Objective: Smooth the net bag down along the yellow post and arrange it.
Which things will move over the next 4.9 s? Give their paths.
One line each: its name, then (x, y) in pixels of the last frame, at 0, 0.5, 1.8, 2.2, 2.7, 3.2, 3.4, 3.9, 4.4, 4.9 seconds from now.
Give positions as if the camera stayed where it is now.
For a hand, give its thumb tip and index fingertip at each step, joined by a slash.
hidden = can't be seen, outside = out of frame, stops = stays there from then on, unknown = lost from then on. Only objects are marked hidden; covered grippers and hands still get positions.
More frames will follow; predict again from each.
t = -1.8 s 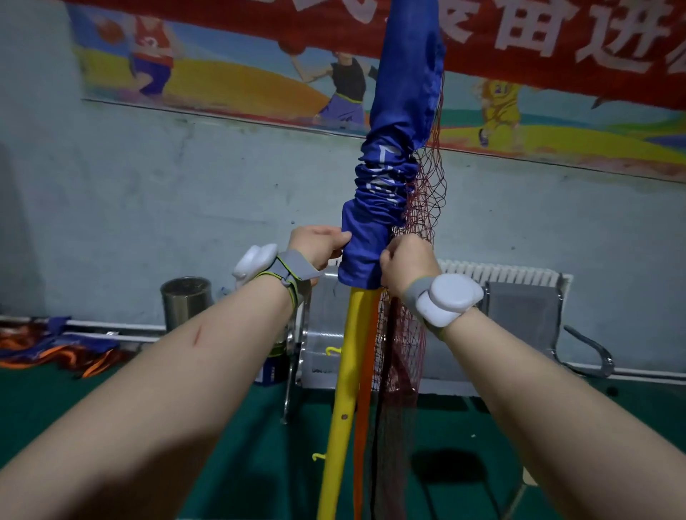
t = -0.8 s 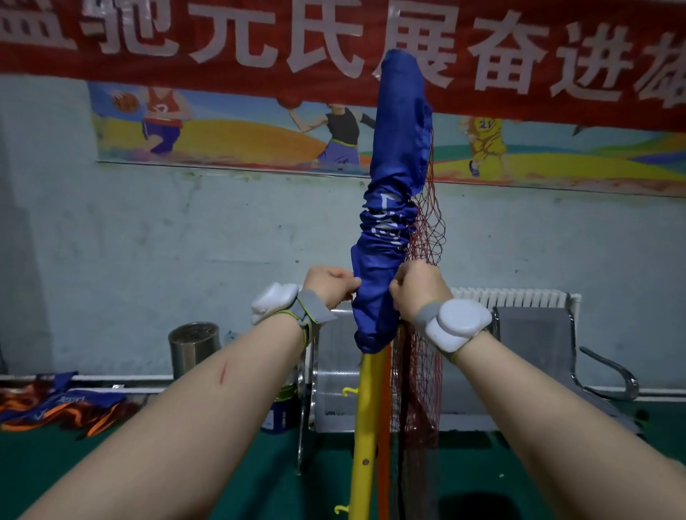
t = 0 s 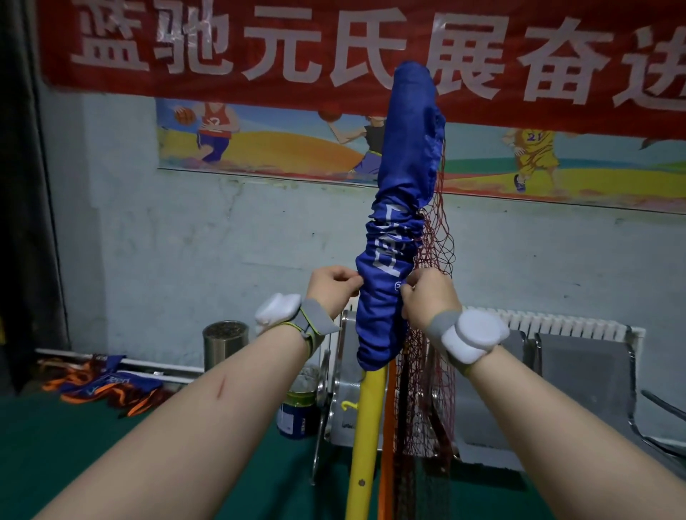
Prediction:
red badminton net with blue sleeve: (397, 223) (397, 226) (397, 223) (395, 231) (395, 234) (396, 236) (395, 238) (386, 242) (391, 247) (386, 242)
left hand: (358, 282)/(364, 285) (353, 316)/(359, 318) (360, 276)/(361, 285) (358, 305)/(361, 310) (364, 286)/(363, 292) (360, 298)/(361, 304) (355, 301)/(360, 306) (355, 331)/(361, 335) (378, 347)/(381, 360) (396, 353)/(411, 369)
right hand: (406, 284)/(402, 290) (405, 316)/(401, 322) (407, 297)/(405, 304) (407, 313)/(412, 325) (408, 290)/(407, 299) (417, 304)/(413, 313) (429, 309)/(426, 314) (411, 353)/(409, 341) (418, 347)/(427, 355) (418, 338)/(420, 327)

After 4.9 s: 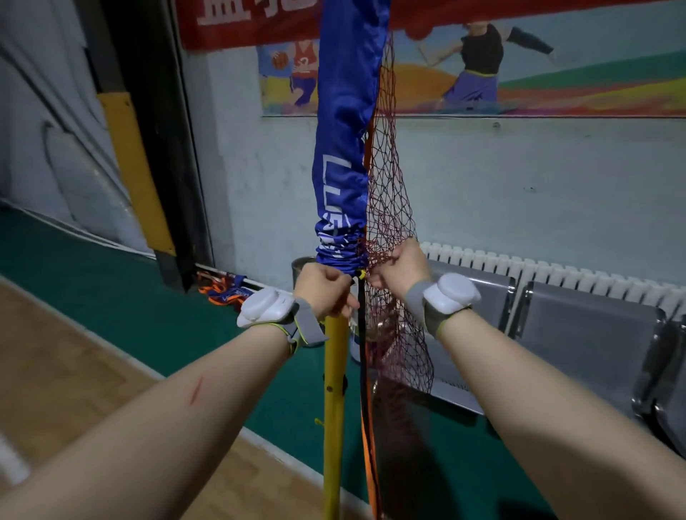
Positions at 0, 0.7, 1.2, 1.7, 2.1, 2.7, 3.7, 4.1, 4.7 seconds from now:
left hand: (346, 276)/(353, 292) (348, 269)/(357, 282) (354, 265)/(350, 273) (355, 269)/(355, 274) (356, 274)/(356, 278) (346, 302)/(348, 310) (321, 291)/(323, 296) (321, 282)/(326, 282) (361, 282)/(354, 278)
right hand: (385, 268)/(387, 257) (371, 268)/(369, 257) (371, 247)/(369, 241) (378, 274)/(375, 270) (375, 286)/(373, 283) (374, 301)/(370, 299) (372, 293)/(368, 298) (371, 300)/(367, 302) (371, 275)/(369, 275)

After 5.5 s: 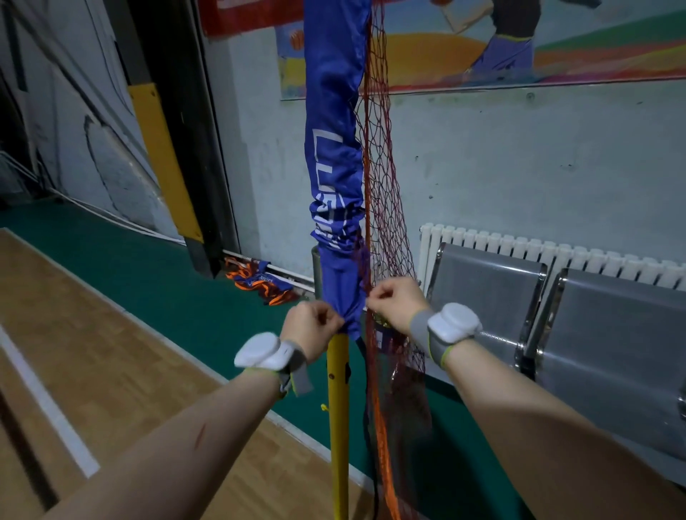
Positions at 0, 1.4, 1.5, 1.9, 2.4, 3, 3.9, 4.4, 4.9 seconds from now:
red badminton net with blue sleeve: (337, 155) (337, 158) (337, 159) (339, 164) (340, 164) (338, 161) (341, 161) (351, 158) (362, 164)
left hand: (341, 318)/(334, 328) (316, 262)/(316, 275) (317, 265)/(315, 277) (317, 283)/(314, 293) (317, 267)/(315, 276) (317, 272)/(317, 278) (318, 276)/(317, 282) (302, 281)/(308, 286) (307, 294)/(310, 302)
right hand: (366, 298)/(364, 300) (361, 272)/(364, 270) (362, 279)/(366, 281) (363, 296)/(368, 298) (359, 284)/(362, 290) (364, 278)/(366, 280) (361, 278)/(368, 289) (364, 282)/(361, 288) (354, 305)/(358, 320)

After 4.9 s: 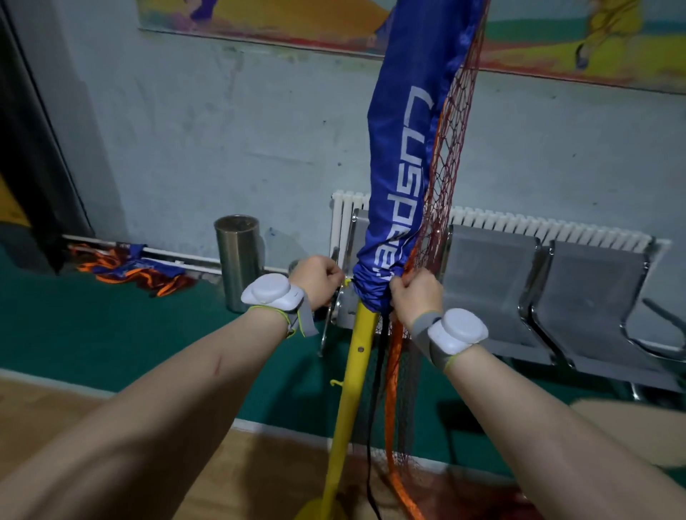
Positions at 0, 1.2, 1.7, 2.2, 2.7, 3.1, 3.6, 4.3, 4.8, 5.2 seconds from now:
red badminton net with blue sleeve: (405, 127) (419, 151) (423, 146) (421, 148) (424, 159) (423, 178) (415, 168) (412, 178) (413, 183) (410, 178)
left hand: (339, 271)/(339, 279) (356, 280)/(353, 284) (359, 281)/(351, 282) (348, 277)/(337, 277) (344, 306)/(332, 307) (340, 325)/(337, 324) (348, 305)/(336, 305) (346, 296)/(339, 299) (346, 322)/(335, 331) (340, 309)/(342, 309)
right hand: (400, 275)/(402, 289) (355, 299)/(352, 303) (354, 292)/(347, 292) (352, 290)/(345, 292) (347, 311)/(342, 310) (354, 334)/(354, 338) (377, 312)/(381, 318) (383, 313)/(384, 310) (385, 329)/(375, 331) (387, 321)/(391, 320)

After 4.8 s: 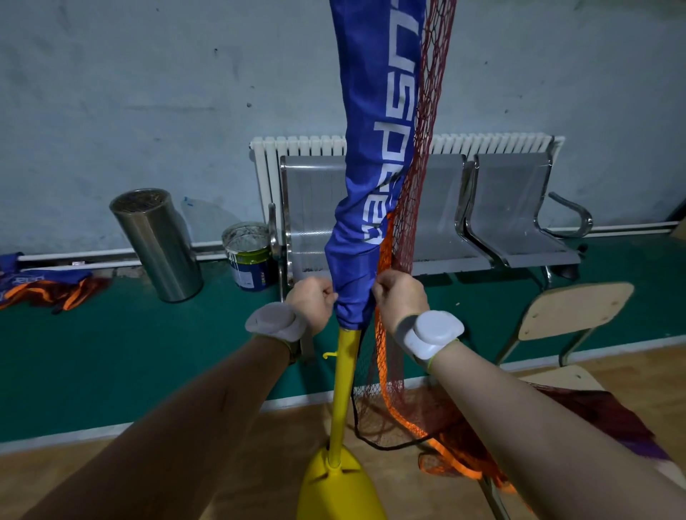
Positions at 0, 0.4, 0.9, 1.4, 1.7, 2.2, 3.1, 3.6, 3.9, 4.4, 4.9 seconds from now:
red badminton net with blue sleeve: (382, 107) (378, 100) (376, 110) (379, 110) (364, 112) (359, 124) (371, 128) (369, 139) (370, 143) (365, 164) (371, 149)
left hand: (333, 291)/(325, 305) (324, 279)/(326, 278) (332, 271)/(329, 282) (323, 297)/(328, 298) (327, 307)/(330, 314) (328, 304)/(338, 310) (346, 299)/(344, 289) (332, 314)/(338, 313) (328, 337)/(336, 336) (326, 338)/(328, 333) (336, 318)/(333, 321)
right hand: (380, 288)/(371, 293) (383, 279)/(384, 277) (377, 282)/(378, 280) (402, 305)/(398, 300) (401, 310)/(385, 311) (383, 306)/(370, 312) (369, 301)/(365, 303) (368, 314)/(367, 318) (378, 325)/(369, 317) (365, 351)/(374, 334) (369, 317)/(367, 317)

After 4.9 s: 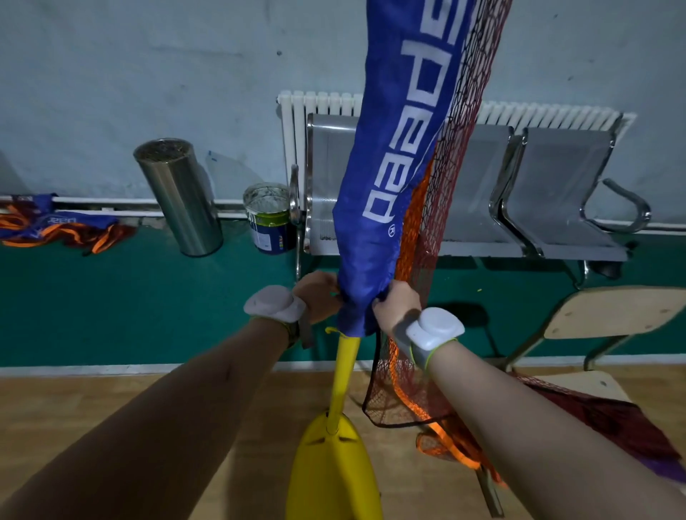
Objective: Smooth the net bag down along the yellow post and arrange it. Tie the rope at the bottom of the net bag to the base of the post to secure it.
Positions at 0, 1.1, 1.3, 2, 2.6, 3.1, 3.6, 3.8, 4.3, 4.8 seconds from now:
red badminton net with blue sleeve: (403, 99) (373, 90) (371, 86) (367, 107) (378, 115) (388, 137) (389, 154) (391, 160) (405, 164) (434, 198)
left hand: (342, 292)/(339, 296) (357, 325)/(362, 335) (387, 331)/(384, 336) (389, 326)/(373, 327) (389, 368)/(393, 382) (398, 392)/(412, 393) (416, 403)/(434, 418) (421, 422)/(446, 442) (456, 452)/(468, 436) outside
right hand: (378, 295)/(377, 295) (398, 282)/(391, 285) (408, 296)/(416, 305) (386, 342)/(379, 340) (398, 371)/(404, 355) (423, 420)/(422, 384) (431, 469)/(444, 422) (419, 473)/(421, 458) (536, 516)/outside outside

